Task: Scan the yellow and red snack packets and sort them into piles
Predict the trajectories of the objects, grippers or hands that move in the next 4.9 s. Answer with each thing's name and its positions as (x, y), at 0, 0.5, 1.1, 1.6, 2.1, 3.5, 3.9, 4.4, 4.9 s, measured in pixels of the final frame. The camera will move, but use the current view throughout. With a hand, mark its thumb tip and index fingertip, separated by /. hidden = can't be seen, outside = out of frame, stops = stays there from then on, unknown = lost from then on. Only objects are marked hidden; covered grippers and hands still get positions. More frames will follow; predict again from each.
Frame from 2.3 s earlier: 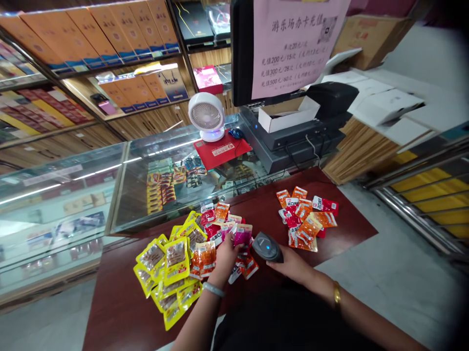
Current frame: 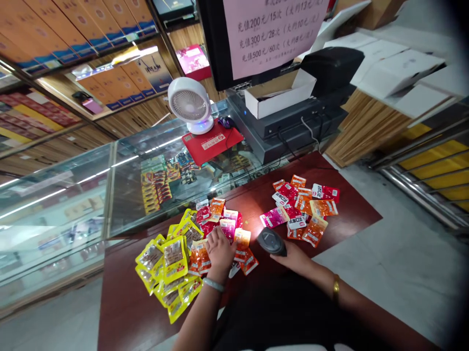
magenta snack packet: (227, 229) (233, 229) (275, 224) stops
orange snack packet: (241, 243) (241, 243) (241, 243) (253, 233) (266, 216) (282, 204) stops
magenta snack packet: (231, 216) (231, 216) (231, 216) (231, 216) (231, 216) (238, 227) (263, 222) stops
red snack packet: hidden hidden hidden hidden hidden (249, 231) (246, 230) (246, 235) (250, 218)
left hand: (233, 238)/(219, 228) (232, 237)/(226, 232) (261, 224)/(257, 216) (254, 243)/(246, 235) (268, 225)/(262, 218) (240, 234)/(232, 227) (249, 229)/(239, 222) (239, 237)/(239, 237) (243, 224)/(244, 223)
right hand: (270, 256)/(267, 243) (262, 257)/(257, 241) (269, 258)/(265, 244) (276, 257)/(273, 245) (274, 255)/(271, 242) (263, 253)/(260, 241) (264, 261)/(260, 248) (267, 255)/(264, 242) (270, 258)/(266, 245)

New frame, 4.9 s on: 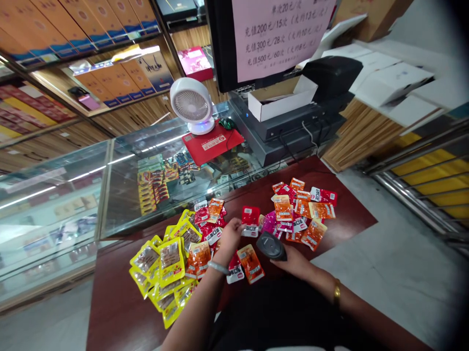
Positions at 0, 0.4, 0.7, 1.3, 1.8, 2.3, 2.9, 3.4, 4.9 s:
handheld barcode scanner: (270, 247) (273, 250) (273, 252) (278, 250) (278, 245) (249, 238) (239, 234) (243, 236) (255, 237)
red snack packet: (250, 220) (262, 200) (262, 200) (262, 200) (262, 200) (262, 200) (262, 200) (262, 200) hidden
orange snack packet: (250, 263) (250, 263) (255, 264) (255, 246) (272, 217) (263, 213) (263, 213) (263, 213) hidden
red snack packet: (201, 211) (201, 211) (201, 211) (201, 211) (201, 211) (201, 213) (199, 216) (220, 216) (258, 201)
left hand: (243, 226)/(244, 225) (248, 259)/(244, 244) (242, 248)/(242, 246) (251, 259)/(245, 248) (267, 229)/(263, 221) (213, 221)/(209, 218) (196, 219)/(192, 219) (219, 218)/(217, 219) (247, 212)/(241, 209)
right hand: (270, 261)/(266, 248) (273, 264)/(270, 251) (272, 267)/(267, 251) (276, 265)/(273, 252) (276, 259)/(273, 247) (250, 253)/(246, 239) (239, 249)/(236, 236) (244, 251)/(240, 239) (254, 250)/(251, 232)

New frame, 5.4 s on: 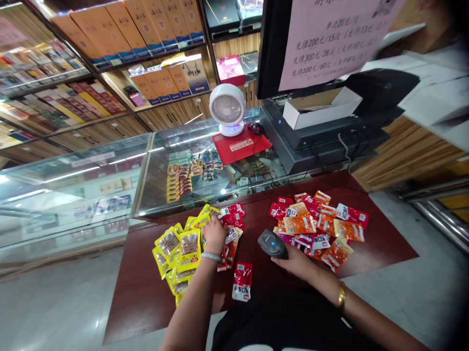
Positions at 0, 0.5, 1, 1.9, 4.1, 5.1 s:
handheld barcode scanner: (272, 245) (268, 245) (276, 245) (278, 239) (289, 250) (274, 262)
red snack packet: (229, 235) (251, 233) (290, 221) (290, 221) hidden hidden
red snack packet: hidden hidden (230, 233) (254, 229) (300, 223) (300, 223)
red snack packet: (232, 212) (232, 212) (232, 212) (232, 212) hidden (269, 228)
left hand: (227, 226)/(216, 221) (246, 229)/(248, 227) unknown
right hand: (272, 259)/(268, 244) (268, 260)/(263, 244) (275, 259)/(272, 241) (275, 252)/(272, 240) (287, 262)/(285, 249) (277, 282)/(270, 258)

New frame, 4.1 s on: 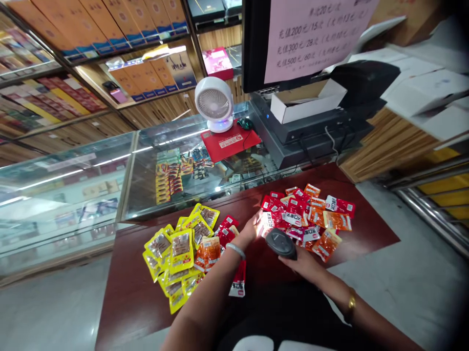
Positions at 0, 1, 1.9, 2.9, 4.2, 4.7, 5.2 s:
handheld barcode scanner: (281, 244) (266, 257) (274, 259) (275, 249) (277, 256) (281, 253) (282, 256)
orange snack packet: (208, 251) hidden (290, 234) (290, 234) (290, 234) (290, 234) hidden
red snack packet: hidden hidden (231, 227) (244, 237) (276, 236) hidden hidden
orange snack packet: hidden hidden (205, 255) (205, 255) (231, 237) (256, 237) (291, 234)
orange snack packet: hidden hidden hidden hidden hidden (228, 237) (239, 237)
right hand: (279, 256)/(277, 243) (269, 277)/(262, 253) (276, 276)/(271, 260) (274, 266)/(269, 250) (278, 274)/(273, 259) stops

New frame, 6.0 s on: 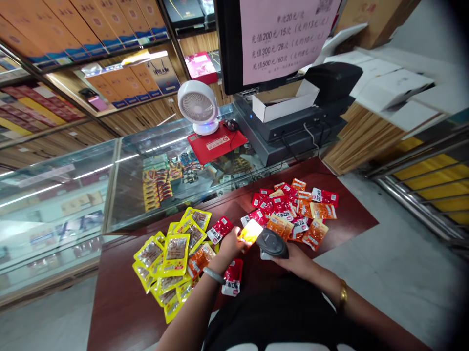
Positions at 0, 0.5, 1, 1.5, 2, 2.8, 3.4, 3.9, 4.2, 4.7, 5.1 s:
handheld barcode scanner: (272, 245) (270, 246) (271, 244) (272, 244) (268, 261) (266, 254) (270, 257) (271, 260) (269, 259) (262, 259) (274, 256)
orange snack packet: (250, 233) (281, 222) (281, 222) (281, 222) hidden hidden hidden hidden hidden hidden hidden
red snack packet: (219, 230) (215, 231) (238, 229) (256, 221) (278, 221) (278, 221) hidden hidden hidden hidden hidden
red snack packet: (232, 278) (232, 278) (232, 278) (232, 278) (234, 277) (242, 253) (281, 226) stops
orange snack packet: (201, 259) (201, 259) (201, 259) (201, 259) (201, 259) (201, 259) (201, 259) (204, 257) (203, 259) (225, 258) (251, 248)
left hand: (246, 245)/(240, 235) (241, 232)/(238, 223) (235, 237)/(229, 229) (256, 233)/(249, 224) (232, 266)/(225, 259) (244, 263)/(235, 252) (266, 224)/(263, 212) (203, 267)/(199, 259) (201, 269)/(193, 255) (221, 265)/(215, 258) (243, 257)/(236, 248)
right hand: (270, 259)/(267, 247) (269, 261)/(265, 248) (270, 259)/(265, 246) (272, 260)/(267, 246) (272, 278)/(264, 262) (268, 273)/(261, 257) (272, 273)/(267, 259) (275, 278)/(268, 261) (272, 277)/(265, 262) (266, 278)/(259, 259) (275, 274)/(268, 257)

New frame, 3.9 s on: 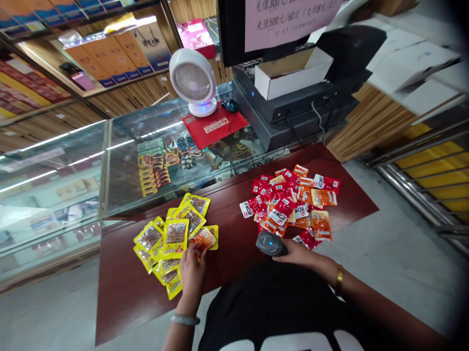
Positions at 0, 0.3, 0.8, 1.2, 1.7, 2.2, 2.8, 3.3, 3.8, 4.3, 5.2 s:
handheld barcode scanner: (270, 245) (268, 243) (262, 243) (273, 241) (309, 249) (327, 261) (325, 249) (318, 259) (308, 243) (310, 233) (252, 250)
orange snack packet: (203, 241) (203, 243) (224, 243) (251, 234) (320, 184) (320, 184) (320, 184) (271, 193) (281, 184) (284, 186) (249, 204)
yellow snack packet: (175, 237) (175, 237) (175, 237) (175, 237) (175, 237) (175, 237) (175, 237) (175, 237) (175, 237) (175, 237) (153, 259)
left hand: (203, 250)/(199, 242) (201, 252)/(192, 239) (221, 249)/(214, 242) (242, 242)/(235, 233) (285, 210)/(279, 194) (315, 232)/(327, 223) (311, 218)/(322, 208) (272, 234)/(259, 204) (290, 225)/(275, 196) (287, 224)/(276, 198) (167, 247)/(158, 244)
right hand: (274, 261)/(267, 246) (271, 261)/(264, 246) (265, 262)/(258, 243) (274, 258)/(268, 242) (307, 262)/(298, 248) (323, 271)/(316, 265) (321, 258)/(312, 248) (315, 273)/(308, 261) (310, 259)/(299, 247) (313, 249)/(299, 237) (250, 267)/(248, 254)

